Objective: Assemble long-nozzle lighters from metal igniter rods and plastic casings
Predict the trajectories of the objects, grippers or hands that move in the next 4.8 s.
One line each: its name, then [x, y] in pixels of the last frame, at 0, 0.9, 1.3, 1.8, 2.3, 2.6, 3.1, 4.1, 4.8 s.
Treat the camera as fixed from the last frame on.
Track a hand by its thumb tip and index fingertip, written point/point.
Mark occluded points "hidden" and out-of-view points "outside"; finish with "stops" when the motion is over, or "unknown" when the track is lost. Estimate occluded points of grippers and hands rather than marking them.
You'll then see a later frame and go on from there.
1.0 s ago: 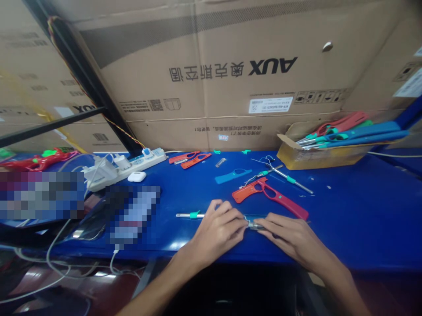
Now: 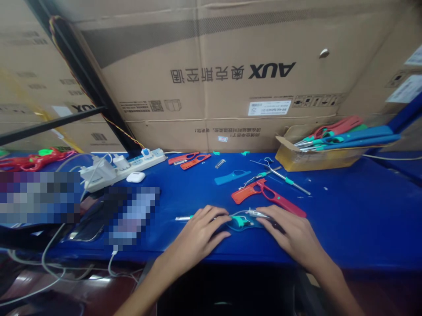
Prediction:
small dark-handled screwdriver: [277, 226] [277, 229] [280, 230] [280, 231] [282, 232] [283, 228] [285, 230] hidden hidden
left hand: [229, 235]/[233, 221] [228, 232]/[231, 221] [220, 224]/[232, 220] [244, 236]/[249, 222] [246, 234]/[250, 226] [245, 233]/[249, 224] [242, 229]/[246, 221] [244, 224]/[242, 206] [198, 163]/[195, 158]
right hand: [263, 219]/[257, 212] [263, 225]/[254, 219] [264, 222]/[253, 217] [263, 224]/[253, 221] [263, 228]/[251, 225] [260, 233]/[250, 225] [261, 231]/[254, 223] [236, 173]/[236, 173] [246, 176]/[245, 179]

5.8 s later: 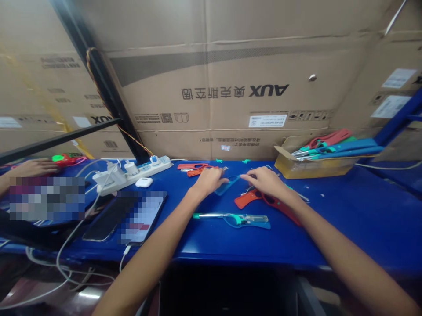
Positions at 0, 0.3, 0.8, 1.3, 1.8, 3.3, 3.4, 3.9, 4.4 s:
blue casing cover half: [228, 184] [234, 179] [231, 177] [241, 173] [254, 222] [244, 218] [243, 219] [242, 219] [246, 217]
small dark-handled screwdriver: hidden hidden hidden hidden [280, 234] hidden hidden hidden [298, 230]
left hand: [228, 179]/[224, 177] [228, 183]/[232, 176] [230, 165]/[230, 156] [234, 190]/[235, 183] [220, 220]/[225, 218] [226, 218]/[227, 218] [225, 219]/[225, 218] [225, 217]/[225, 217] [222, 217]/[224, 218]
right hand: [241, 175]/[247, 184] [241, 181]/[244, 185] [234, 177]/[231, 168] [236, 189]/[235, 181] [263, 230]/[255, 211] [250, 224]/[241, 213] [250, 224]/[240, 213] [253, 224]/[244, 214] [265, 222]/[257, 215]

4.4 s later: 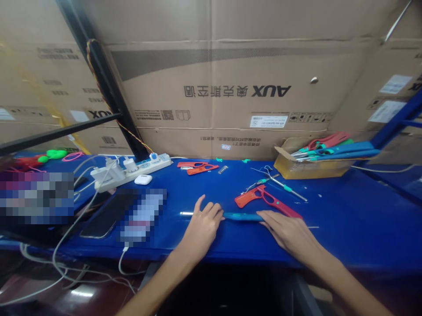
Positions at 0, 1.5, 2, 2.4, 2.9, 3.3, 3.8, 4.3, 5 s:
blue long-nozzle lighter: [237, 217] [238, 237] [241, 231] [241, 228] [247, 230] [248, 231] [249, 231] [230, 225] [229, 224]
blue casing cover half: [245, 216] [247, 238] [251, 231] [253, 232] [256, 232] [256, 232] [256, 231] [268, 231] [268, 231]
small dark-handled screwdriver: [297, 228] [286, 260] [283, 244] [318, 204] [320, 195] [286, 230] [284, 232] [289, 216] [290, 217]
left hand: [222, 215]/[224, 216] [223, 240]/[228, 229] [234, 235]/[232, 225] [236, 236]/[236, 215] [251, 239]/[252, 223] [250, 238]/[250, 226] [249, 238]/[251, 226] [271, 239]/[271, 224] [270, 238]/[272, 227]
right hand: [265, 220]/[256, 214] [266, 250]/[256, 237] [263, 238]/[258, 224] [302, 200]/[299, 202] [298, 200]/[298, 203] [271, 229]/[269, 234] [273, 230]/[267, 229] [295, 212]/[287, 203] [292, 213]/[288, 205]

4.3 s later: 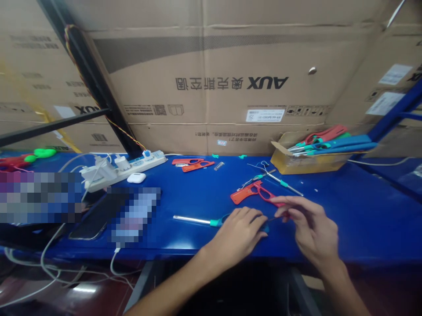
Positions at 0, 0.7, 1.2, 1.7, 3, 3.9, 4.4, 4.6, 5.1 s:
small dark-handled screwdriver: [285, 213] [286, 214] [284, 203] [282, 203] [284, 209] [282, 208] [282, 207] [281, 206] [286, 207]
right hand: [291, 209]/[283, 199] [288, 210]/[283, 202] [280, 206]/[278, 192] [285, 206]/[279, 188] [280, 207]/[277, 195] [280, 207]/[280, 190] [285, 207]/[277, 192] stops

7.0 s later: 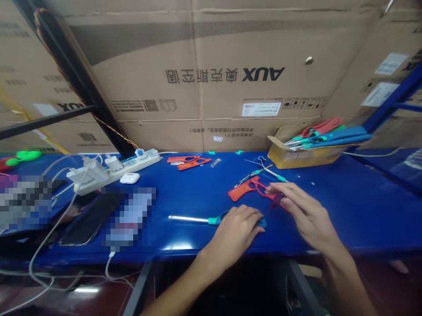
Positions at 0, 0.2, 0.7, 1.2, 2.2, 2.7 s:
blue long-nozzle lighter: [223, 219] [224, 218] [224, 218] [223, 219] [224, 218] [228, 207]
blue casing cover half: [262, 223] [263, 223] [263, 223] [263, 223] [263, 223] [234, 209]
small dark-handled screwdriver: [277, 201] [278, 200] [281, 202] [280, 202] [272, 200] [257, 210]
left hand: [265, 230]/[265, 218] [266, 230]/[266, 218] [267, 231]/[266, 219] [266, 230]/[265, 220] [266, 231]/[264, 219] [258, 235]/[257, 222]
right hand: [280, 201]/[270, 188] [277, 201]/[271, 188] [281, 204]/[274, 193] [281, 200]/[275, 187] [265, 201]/[263, 195] [252, 210]/[243, 199]

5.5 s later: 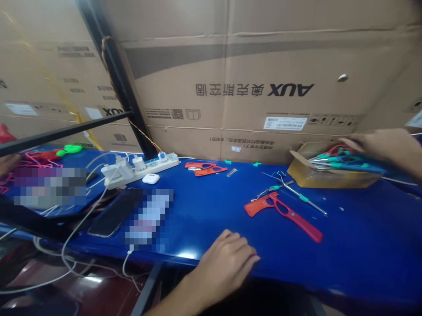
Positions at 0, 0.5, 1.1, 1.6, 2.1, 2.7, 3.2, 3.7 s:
blue long-nozzle lighter: [359, 154] [355, 160] [367, 142] [361, 144] stops
small dark-handled screwdriver: hidden hidden hidden [289, 179] [285, 185] [290, 178] [280, 194] [276, 246]
red casing half: [198, 165] [198, 165] [195, 164] [241, 215] [238, 222] stops
red casing half: [209, 170] [209, 170] [217, 165] [214, 170] [218, 163] [213, 171] stops
metal igniter rod with green collar: [272, 189] [272, 189] [272, 189] [272, 189] [273, 188] [282, 172] [239, 167] [214, 226]
left hand: [258, 259]/[257, 261] [211, 172]/[208, 171] [218, 164]/[215, 158] [225, 204]/[226, 202] [233, 179]/[229, 175] [243, 170]/[246, 162] [236, 174]/[237, 169] [222, 231]/[210, 228]
right hand: [331, 147]/[346, 144] [343, 139]/[348, 153] [333, 153]/[331, 148] [277, 177]/[272, 175] [275, 186]/[271, 184] [276, 176]/[274, 173] [264, 192]/[260, 187] [254, 241]/[249, 214]

